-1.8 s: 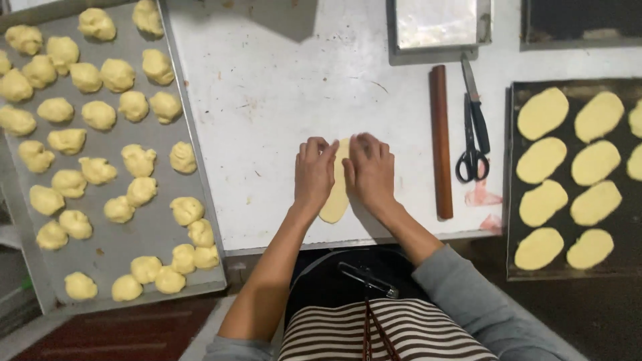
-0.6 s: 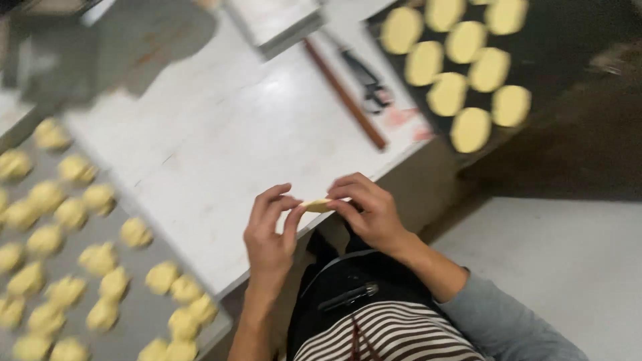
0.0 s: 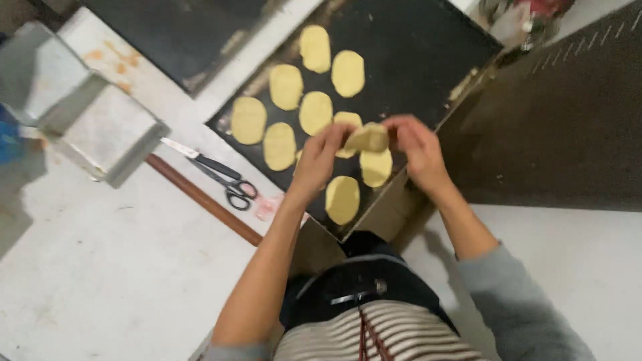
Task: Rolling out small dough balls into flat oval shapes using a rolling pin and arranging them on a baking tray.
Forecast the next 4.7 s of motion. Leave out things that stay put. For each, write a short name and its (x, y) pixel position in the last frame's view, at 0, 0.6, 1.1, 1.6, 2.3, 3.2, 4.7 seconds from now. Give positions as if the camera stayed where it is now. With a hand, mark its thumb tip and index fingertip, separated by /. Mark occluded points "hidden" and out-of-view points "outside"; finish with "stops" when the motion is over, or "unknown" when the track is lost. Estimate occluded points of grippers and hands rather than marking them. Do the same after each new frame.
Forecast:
yellow dough piece: (367, 138) (387, 98) (381, 98) (378, 99) (375, 102) (386, 89) hidden
left hand: (335, 124)/(356, 128) (370, 66)/(386, 81) (368, 84)/(374, 78) (333, 70)/(335, 64) (370, 102)/(366, 77) (383, 107)/(380, 80) outside
right hand: (400, 126)/(382, 126) (407, 78)/(394, 82) (393, 86)/(391, 76) (379, 62)/(373, 57) (369, 85)/(364, 75) (414, 96)/(394, 74) (177, 290)/(166, 285)

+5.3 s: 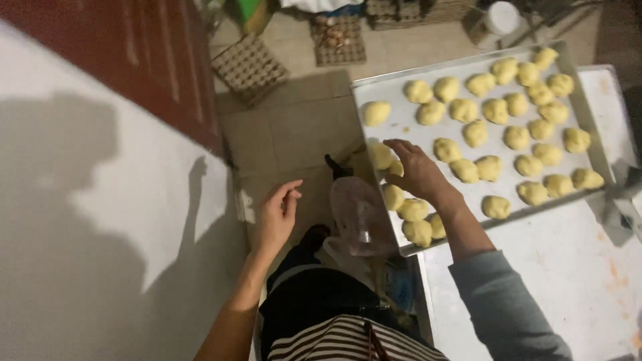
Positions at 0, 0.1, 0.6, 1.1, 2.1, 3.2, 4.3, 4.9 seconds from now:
wooden rolling pin: outside outside outside outside outside (515, 352) outside (518, 360)
yellow dough piece: (379, 154) (381, 157) (634, 303) outside outside outside outside outside
left hand: (292, 193)/(301, 181) (288, 198)/(296, 187) (433, 213)/(437, 211) (476, 344)/(473, 337) outside (504, 339)/(533, 325) (527, 353)/(540, 334) (545, 338)/(559, 321)
right hand: (386, 178)/(384, 142) (379, 173)/(373, 142) (617, 301)/outside outside outside outside outside outside

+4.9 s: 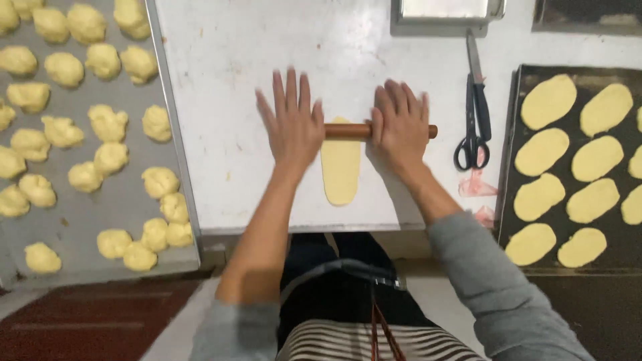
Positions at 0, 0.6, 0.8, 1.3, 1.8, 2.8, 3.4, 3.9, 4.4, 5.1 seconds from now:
wooden rolling pin: (353, 130) (403, 132) stops
yellow dough piece: (340, 161) (337, 165) (338, 168) (338, 177) (414, 251) outside outside (641, 237) outside hidden
left hand: (321, 102)/(305, 75) (326, 131)/(330, 130) (328, 137)/(330, 131) (332, 153)/(332, 153) (407, 246)/(415, 240) outside outside (640, 294)/outside (627, 297)/outside (405, 228)/(410, 205)
right hand: (372, 110)/(377, 89) (343, 143)/(345, 128) (340, 141)/(346, 130) (347, 156)/(349, 148) (446, 270)/(442, 262) outside outside outside outside (566, 175)/(546, 186)

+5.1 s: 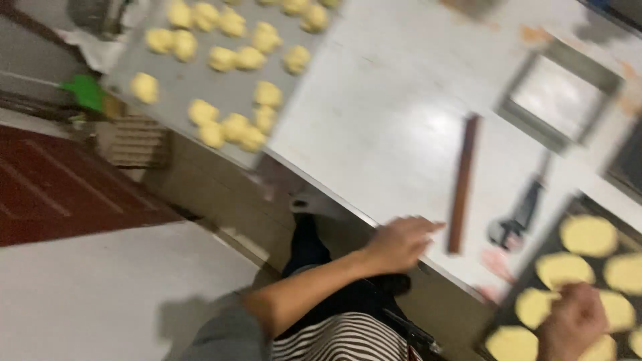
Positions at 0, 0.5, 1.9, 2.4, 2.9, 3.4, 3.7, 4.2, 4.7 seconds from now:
wooden rolling pin: (462, 183) (462, 183) (462, 183) (462, 183) (450, 167) (422, 154) (423, 146) (401, 182) (453, 211)
yellow dough piece: (144, 88) (144, 88) (378, 164) (391, 166) (405, 165) (405, 161) (407, 159) (406, 161) (400, 171)
left hand: (429, 241)/(443, 226) (164, 146)/(173, 139) (382, 158)/(388, 160) (380, 163)/(383, 156) (405, 192)/(423, 164) (418, 122)/(423, 97) (396, 142)/(409, 114) (392, 155)/(399, 125) (374, 172)/(385, 155)
right hand: (582, 288)/(559, 291) (201, 106)/(199, 85) (374, 171)/(413, 146) (402, 177)/(404, 165) (441, 193)/(457, 189) (447, 144)/(454, 128) (430, 167)/(447, 148) (417, 180)/(439, 162) (437, 242)/(454, 236)

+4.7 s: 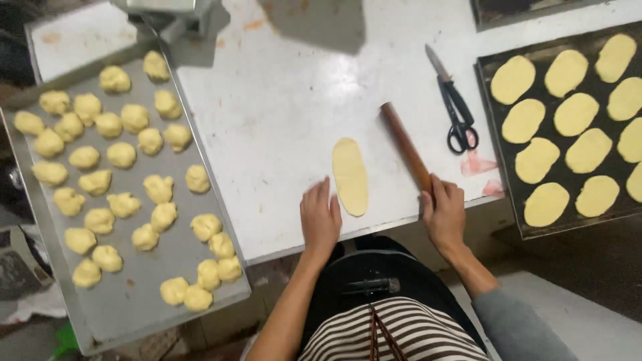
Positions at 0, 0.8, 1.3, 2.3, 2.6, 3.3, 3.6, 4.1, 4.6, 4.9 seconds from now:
wooden rolling pin: (412, 158) (413, 141) stops
yellow dough piece: (350, 176) (355, 192) (542, 178) outside outside hidden hidden hidden hidden hidden
yellow dough piece: (206, 227) (206, 227) (206, 227) (206, 227) (206, 227) (206, 227) (206, 227) (201, 233) (284, 190) (309, 210)
left hand: (334, 197)/(328, 177) (345, 175)/(342, 172) (545, 174)/(534, 169) outside outside (462, 159)/(452, 147) (286, 280)/(280, 270) (205, 357)/(201, 345) (211, 289)/(208, 276) (291, 204)/(290, 191)
right hand: (425, 193)/(432, 177) (364, 179)/(359, 176) (582, 178)/(577, 175) outside outside (583, 65)/(576, 47) (353, 218)/(329, 191) (218, 230)/(198, 236) (291, 186)/(295, 174) (343, 218)/(343, 189)

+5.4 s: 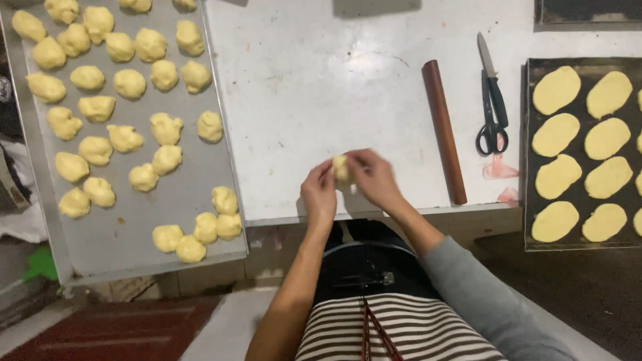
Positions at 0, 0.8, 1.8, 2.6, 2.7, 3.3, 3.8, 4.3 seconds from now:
wooden rolling pin: (444, 132) (440, 137) (372, 122) (380, 190) (385, 204) (465, 136) stops
yellow dough piece: (342, 169) (378, 157) (370, 146) (373, 147) (374, 157) (373, 175) (405, 197) outside
left hand: (334, 173)/(333, 164) (395, 181)/(379, 153) (353, 143)/(341, 113) (361, 204)/(346, 174) (364, 215)/(349, 189) (369, 143)/(367, 138) (398, 184)/(399, 182) (633, 191)/(622, 190)
right hand: (354, 163)/(349, 156) (424, 155)/(443, 137) (393, 140)/(393, 109) (397, 206)/(403, 181) (404, 215)/(402, 194) (375, 139)/(378, 129) (409, 191)/(403, 188) outside

